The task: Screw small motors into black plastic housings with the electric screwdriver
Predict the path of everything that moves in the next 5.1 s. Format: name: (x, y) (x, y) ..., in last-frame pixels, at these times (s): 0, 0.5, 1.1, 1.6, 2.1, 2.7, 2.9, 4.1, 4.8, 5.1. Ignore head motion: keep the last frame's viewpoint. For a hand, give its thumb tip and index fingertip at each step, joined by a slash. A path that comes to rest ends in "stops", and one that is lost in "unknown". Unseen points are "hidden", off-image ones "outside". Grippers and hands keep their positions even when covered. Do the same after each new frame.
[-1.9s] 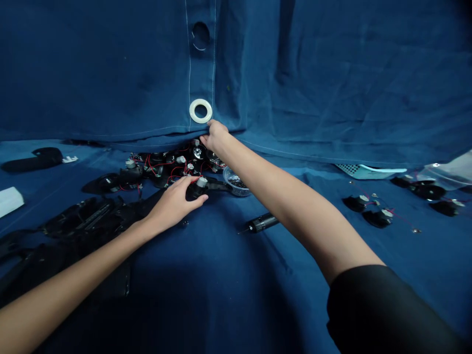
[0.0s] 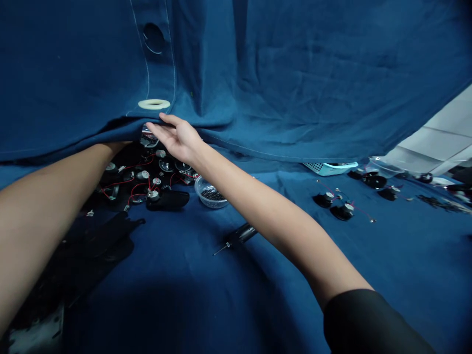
blue curtain with white grommet: (203, 74) (205, 74) (207, 91) stops
small motor with red wires on black mount: (344, 209) (344, 209) (344, 209) (350, 212) (391, 211) (233, 307) (236, 320) (224, 314) stops
oval black plastic housing: hidden hidden hidden hidden hidden outside outside (137, 353) (173, 323) (185, 325)
right hand: (161, 116)/(159, 116) (166, 114)/(163, 114) (273, 184)/(268, 182) (339, 215)/(354, 208) (372, 215)/(383, 206) (227, 347)/(227, 299) outside/(232, 310) outside/(233, 305) (221, 338)/(215, 288) (218, 343)/(216, 293)

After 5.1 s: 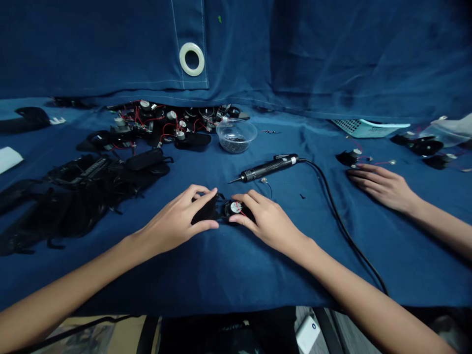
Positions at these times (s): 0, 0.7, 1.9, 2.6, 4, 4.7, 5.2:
oval black plastic housing: (208, 209) (217, 212) (224, 210) stops
left hand: (216, 222)/(216, 191) (220, 225)/(222, 201) (223, 225)/(227, 210) (223, 226)/(228, 211) (213, 222)/(230, 220) stops
right hand: (231, 220)/(231, 200) (238, 214)/(234, 205) (237, 215)/(233, 204) (234, 222)/(230, 195) (233, 230)/(229, 200) (243, 214)/(234, 203) (247, 215)/(232, 205)

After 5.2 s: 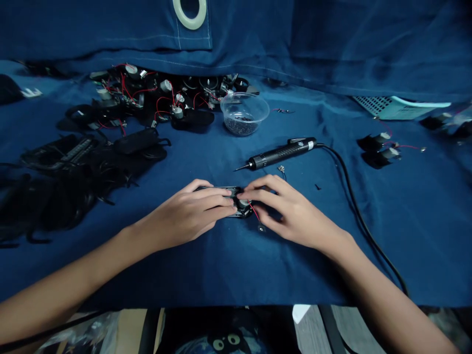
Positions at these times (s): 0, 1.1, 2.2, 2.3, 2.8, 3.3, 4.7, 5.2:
small motor with red wires on black mount: (244, 202) (245, 200) (245, 200) (244, 199) (247, 198) (248, 199) (245, 200) (229, 206)
oval black plastic housing: (227, 203) (228, 202) (227, 201) (227, 199) (230, 201) (231, 201) (225, 200) (215, 232)
left hand: (219, 214)/(238, 212) (219, 214)/(238, 212) (215, 213)/(235, 211) (215, 211)/(235, 210) (218, 214)/(239, 212) (215, 212)/(237, 211) (235, 209)/(244, 203) (223, 210)/(235, 206)
right hand: (257, 210)/(240, 198) (243, 208)/(238, 197) (243, 219)/(237, 193) (242, 218)/(237, 194) (242, 207)/(242, 198) (242, 206)/(243, 198) (255, 197)/(250, 167) (294, 146)/(295, 154)

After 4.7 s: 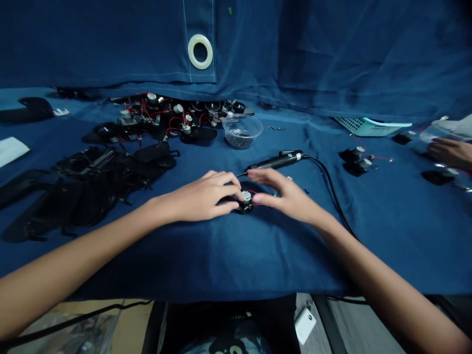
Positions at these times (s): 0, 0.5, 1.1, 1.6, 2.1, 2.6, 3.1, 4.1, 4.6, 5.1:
small motor with red wires on black mount: (246, 199) (232, 204) (213, 219) (226, 215) stops
oval black plastic housing: (229, 200) (220, 227) (235, 225) (245, 215) stops
black corded electric screwdriver: (276, 162) (276, 165) (287, 160) (301, 150) (323, 145) (323, 147) (321, 149) (300, 159) stops
left hand: (237, 205)/(245, 201) (228, 207)/(237, 204) (217, 241)/(222, 200) (234, 201)/(232, 179) (243, 141)/(242, 140) (243, 132)/(244, 134) (243, 97)/(247, 108) (235, 153)/(235, 151) (233, 162)/(235, 157) (227, 159)/(227, 158)
right hand: (254, 195)/(249, 172) (285, 156)/(286, 163) (290, 151)/(293, 158) (309, 140)/(299, 148) (327, 132)/(317, 139) (324, 134)/(316, 142) (322, 136)/(313, 142) (304, 148)/(293, 153) (297, 151)/(292, 157) (300, 151)/(293, 157)

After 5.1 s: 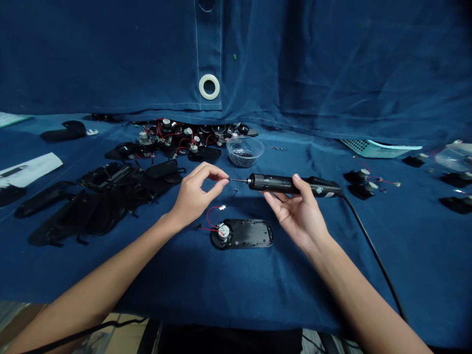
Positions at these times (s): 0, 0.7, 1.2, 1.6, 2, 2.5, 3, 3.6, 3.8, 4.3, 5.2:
black corded electric screwdriver: (293, 185) (349, 180) (332, 172) (304, 163) (302, 166) (282, 184) (277, 191) stops
tiny black screw: (229, 180) (260, 193) (248, 205) (237, 221) (241, 214) (235, 195) hidden hidden hidden hidden hidden
left hand: (225, 181)/(225, 180) (234, 243)/(236, 213) (227, 251)/(234, 220) (227, 252)/(232, 221) (226, 249)/(232, 221) (224, 247)/(231, 221) (222, 239)/(227, 228) (224, 237)/(225, 229) (223, 239)/(226, 229) (223, 238)/(225, 231) (222, 251)/(233, 214)
right hand: (293, 175)/(288, 180) (351, 169)/(344, 174) (330, 161)/(319, 170) (296, 152)/(288, 167) (292, 157)/(288, 166) (278, 182)/(278, 187) (235, 255)/(235, 216) (229, 249)/(234, 228) (229, 249)/(234, 230) (231, 251)/(232, 225) (231, 250)/(233, 222)

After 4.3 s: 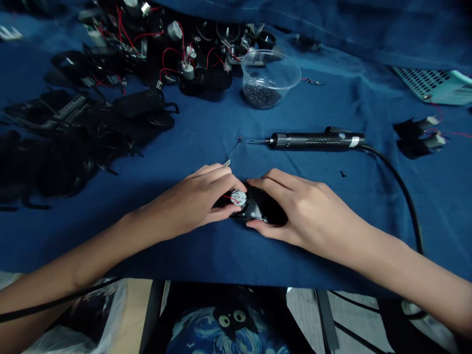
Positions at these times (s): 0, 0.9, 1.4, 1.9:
oval black plastic housing: (254, 206) (259, 203) (266, 204) (264, 205)
left hand: (238, 205)/(242, 196) (235, 218)/(253, 173) (238, 218)/(251, 184) (238, 220)/(249, 188)
right hand: (250, 221)/(251, 188) (250, 220)/(251, 184) (260, 198)/(262, 187) (297, 128)/(298, 137)

